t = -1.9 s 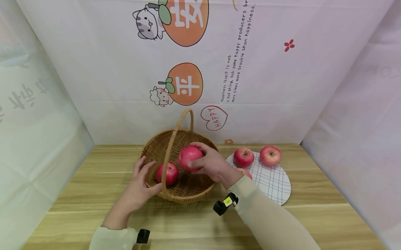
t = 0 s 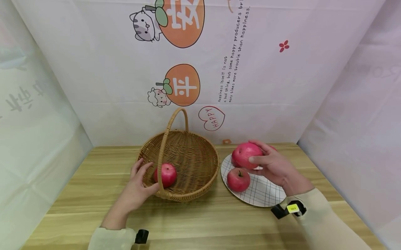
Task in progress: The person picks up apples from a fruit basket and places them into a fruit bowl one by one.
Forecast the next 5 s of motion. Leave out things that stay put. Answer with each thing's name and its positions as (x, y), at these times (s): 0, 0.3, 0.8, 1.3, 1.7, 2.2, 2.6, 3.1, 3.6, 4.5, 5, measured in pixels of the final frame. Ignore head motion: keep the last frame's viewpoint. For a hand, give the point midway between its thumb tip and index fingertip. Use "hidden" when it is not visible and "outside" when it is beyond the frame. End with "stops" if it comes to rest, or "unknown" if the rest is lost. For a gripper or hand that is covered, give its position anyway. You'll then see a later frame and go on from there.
red apple: (248, 156) (263, 165) (272, 178) (273, 184) (270, 184) (267, 184) (268, 183) (261, 179) (262, 182) stops
right hand: (251, 149) (265, 157) (273, 171) (272, 178) (271, 179) (269, 177) (272, 177) (270, 178) (269, 176) (271, 146) (223, 137)

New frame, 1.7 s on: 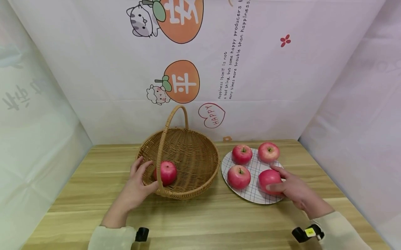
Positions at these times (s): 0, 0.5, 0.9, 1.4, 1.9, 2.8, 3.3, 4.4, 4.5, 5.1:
red apple: (271, 182) (268, 183) (269, 181) (262, 177) (262, 181) stops
right hand: (271, 177) (270, 175) (273, 174) (271, 175) (270, 174) (272, 143) (223, 135) (175, 156) (174, 156) (165, 160)

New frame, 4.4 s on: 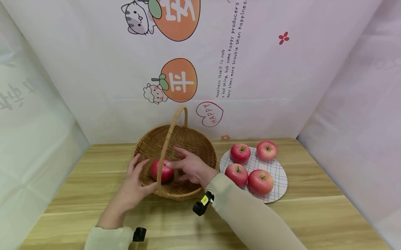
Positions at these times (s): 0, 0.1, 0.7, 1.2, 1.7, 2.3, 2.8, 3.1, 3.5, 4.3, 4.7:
red apple: (162, 172) (162, 172) (159, 168) (160, 169) (163, 170) (166, 164) (173, 157) (179, 153) (194, 152) (271, 146) (284, 160)
right hand: (173, 155) (172, 156) (162, 160) (161, 166) (162, 164) (168, 156) (176, 150) (184, 146) (200, 144) (279, 141) (293, 155)

